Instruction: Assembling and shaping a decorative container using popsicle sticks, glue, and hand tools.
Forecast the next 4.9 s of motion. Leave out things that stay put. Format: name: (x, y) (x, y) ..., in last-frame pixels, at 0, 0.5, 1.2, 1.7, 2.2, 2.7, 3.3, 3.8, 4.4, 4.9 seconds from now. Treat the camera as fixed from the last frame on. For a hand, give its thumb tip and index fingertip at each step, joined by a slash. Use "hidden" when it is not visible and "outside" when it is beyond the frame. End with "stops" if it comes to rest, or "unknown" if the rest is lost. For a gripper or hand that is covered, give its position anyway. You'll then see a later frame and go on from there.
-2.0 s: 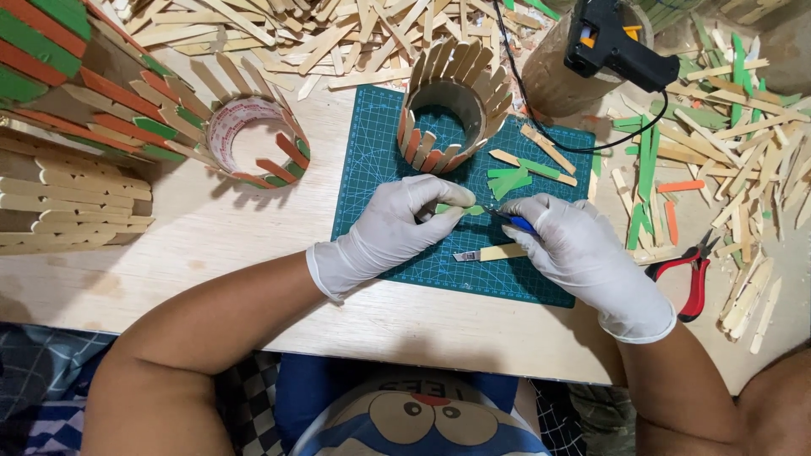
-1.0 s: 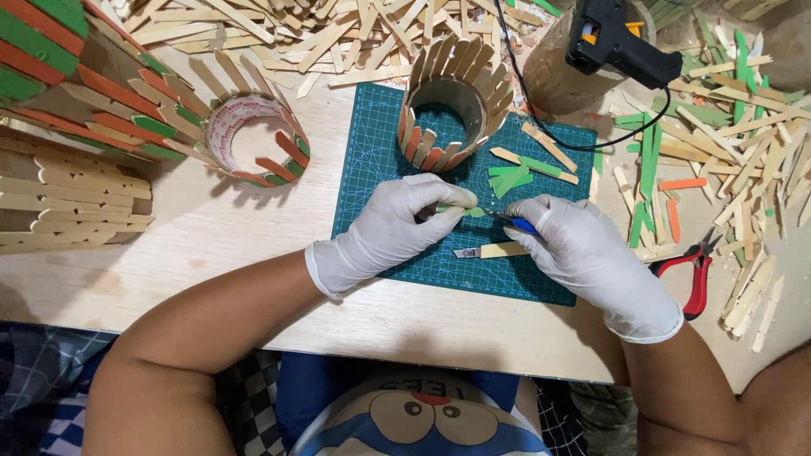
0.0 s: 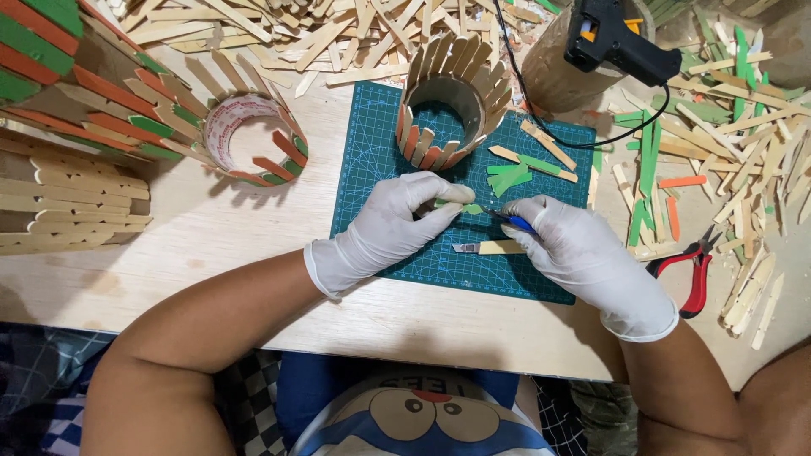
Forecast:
short green popsicle stick piece: (460, 206) (461, 201) (460, 200) (459, 201) (453, 194) (452, 196) (447, 191) (453, 205) (444, 209) (456, 212)
blue-handled cutting pliers: (516, 222) (519, 221) (517, 218) (514, 221) (510, 212) (511, 214) (500, 213) (516, 231) (522, 265) (511, 282)
cream-handled utility knife: (507, 247) (507, 247) (507, 247) (507, 247) (507, 247) (507, 247) (507, 247) (507, 247) (498, 272) (493, 234)
left hand: (456, 210)/(467, 200) (461, 208)/(461, 174) (454, 197)/(460, 204) (455, 197)/(458, 208) (452, 192)/(449, 205) (447, 199)/(450, 203) (444, 185)/(447, 200) (453, 203)/(449, 211) (445, 217)/(449, 212) (455, 221)/(452, 220)
right hand: (517, 230)/(510, 214) (509, 232)/(504, 202) (508, 228)/(505, 203) (507, 227)/(507, 212) (502, 230)/(504, 201) (509, 227)/(508, 211) (489, 217)/(500, 209) (516, 245)/(480, 210) (545, 266)/(490, 275) (505, 283)/(480, 259)

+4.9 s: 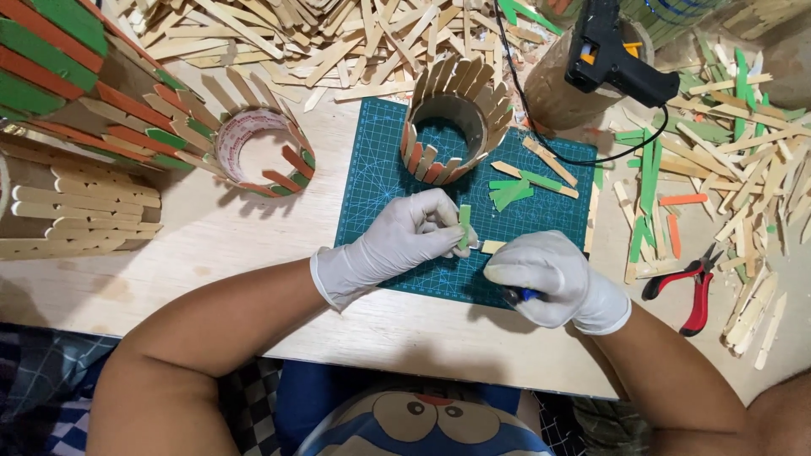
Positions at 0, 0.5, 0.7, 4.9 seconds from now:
short green popsicle stick piece: (465, 225) (466, 225) (465, 226) (463, 254)
blue-handled cutting pliers: (520, 294) (511, 269) (504, 290) hidden
cream-handled utility knife: (502, 247) (521, 267) stops
left hand: (464, 235)/(461, 234) (462, 231)/(459, 229) (466, 233)/(465, 230) (462, 258)/(458, 259)
right hand: (513, 295)/(489, 272) (519, 278)/(477, 252) (518, 295)/(479, 273) unknown

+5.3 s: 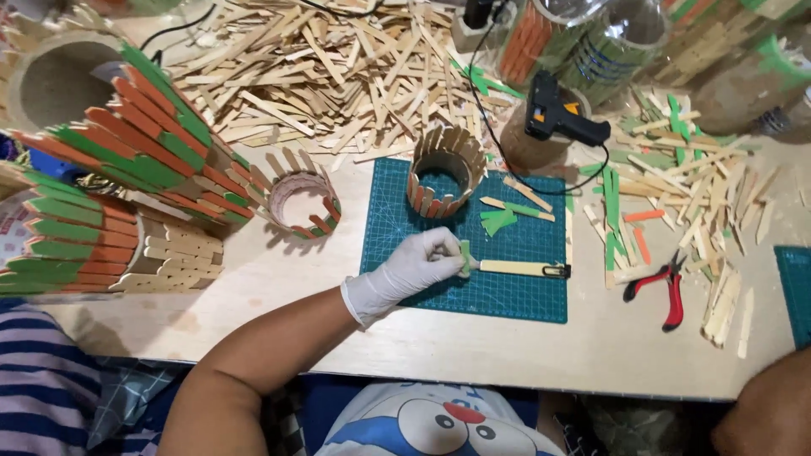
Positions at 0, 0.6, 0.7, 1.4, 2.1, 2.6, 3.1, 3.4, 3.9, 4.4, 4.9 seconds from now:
short green popsicle stick piece: (465, 257) (468, 238) (466, 233) (461, 244) (461, 247) (461, 248) (461, 247) (461, 247) (461, 247) (461, 250) (462, 257)
blue-handled cutting pliers: hidden (525, 255) (519, 247) (504, 255) (499, 262) (495, 264) stops
left hand: (465, 262)/(463, 258) (462, 250)/(465, 225) (462, 249)/(468, 220) (462, 253)/(471, 245) (463, 249)/(466, 258) (465, 252)/(465, 264) stops
right hand: outside/(746, 428) (520, 266)/(492, 228) (511, 258)/(488, 222) (501, 265)/(491, 240) (491, 271)/(480, 249) (483, 270)/(474, 246) stops

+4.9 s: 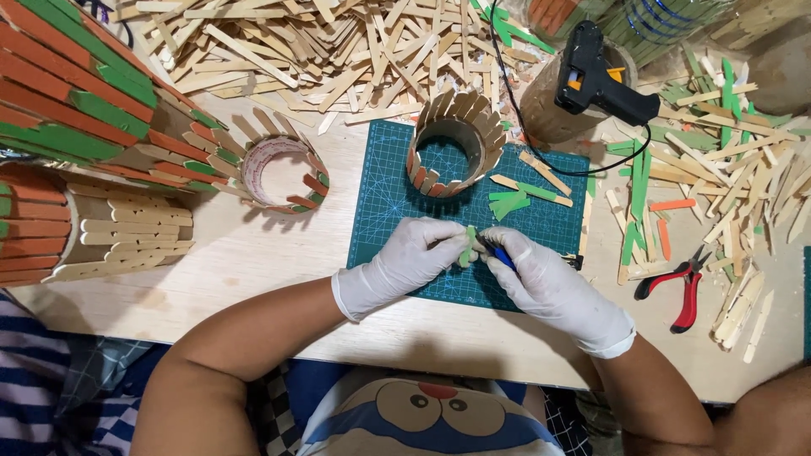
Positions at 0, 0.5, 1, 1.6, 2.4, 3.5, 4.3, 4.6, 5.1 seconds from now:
short green popsicle stick piece: (469, 246) (471, 254) (472, 252) (470, 251) (474, 258) (473, 270) stops
blue-handled cutting pliers: (501, 255) (504, 258) (504, 257) (501, 256) (505, 263) (500, 285) (501, 270) stops
left hand: (468, 238)/(474, 255) (472, 247)/(476, 264) (471, 244)/(476, 259) (471, 244)/(474, 261) (474, 250)/(474, 268) (474, 259)/(471, 274) stops
right hand: (492, 260)/(483, 237) (496, 262)/(486, 243) (498, 263)/(486, 243) (499, 259)/(483, 239) (506, 268)/(483, 247) (517, 296)/(485, 268) (512, 287)/(484, 256) stops

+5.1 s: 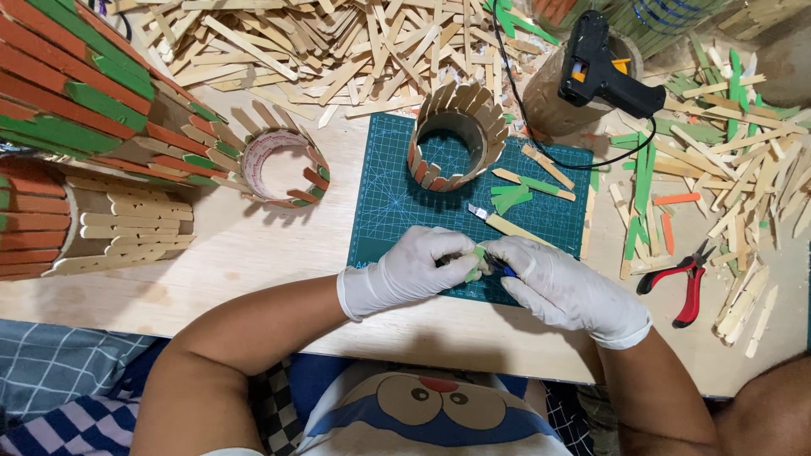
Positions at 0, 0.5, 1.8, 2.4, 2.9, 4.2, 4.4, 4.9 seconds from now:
short green popsicle stick piece: (476, 262) (472, 246) (478, 264) (477, 258) (477, 258) (464, 240) stops
left hand: (477, 254)/(471, 269) (470, 243)/(468, 256) (473, 266)/(474, 264) (475, 250)/(472, 263) (474, 250)/(475, 263) (472, 232)/(469, 251) (463, 233)/(471, 241) (467, 226)/(467, 245)
right hand: (509, 281)/(481, 252) (499, 262)/(474, 242) (511, 282)/(484, 265) (505, 266)/(481, 251) (511, 271)/(480, 253) (525, 235)/(487, 215) (520, 274)/(500, 241) (517, 297)/(497, 270)

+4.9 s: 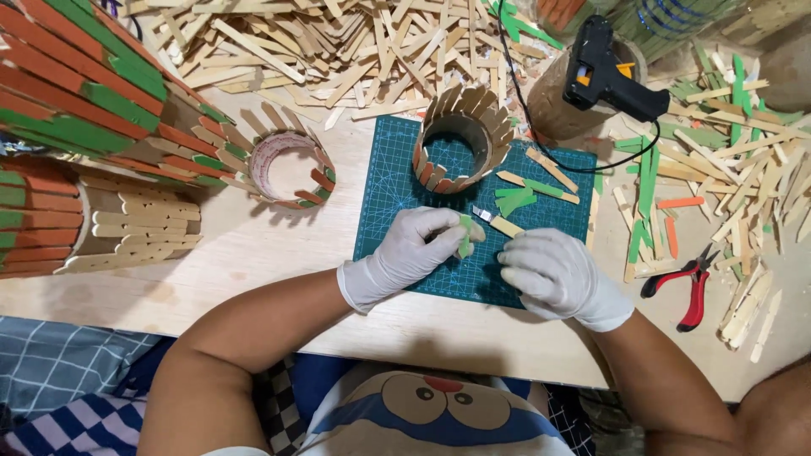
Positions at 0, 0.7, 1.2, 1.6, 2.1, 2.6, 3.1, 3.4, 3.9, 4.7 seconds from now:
short green popsicle stick piece: (464, 236) (467, 238) (466, 239) (469, 237) (471, 242) stops
blue-handled cutting pliers: (517, 274) (505, 290) (510, 289) (509, 244) (501, 253) (517, 274) (521, 306) (508, 315) (518, 278) (503, 253)
right hand: (521, 297)/(500, 270) (502, 309)/(476, 269) (506, 308)/(478, 281) (509, 260)/(486, 229) (502, 269)/(480, 231) (529, 294)/(487, 256) (538, 315)/(494, 306) (513, 324)/(485, 294) (519, 290)/(488, 262) (500, 261)/(485, 228)

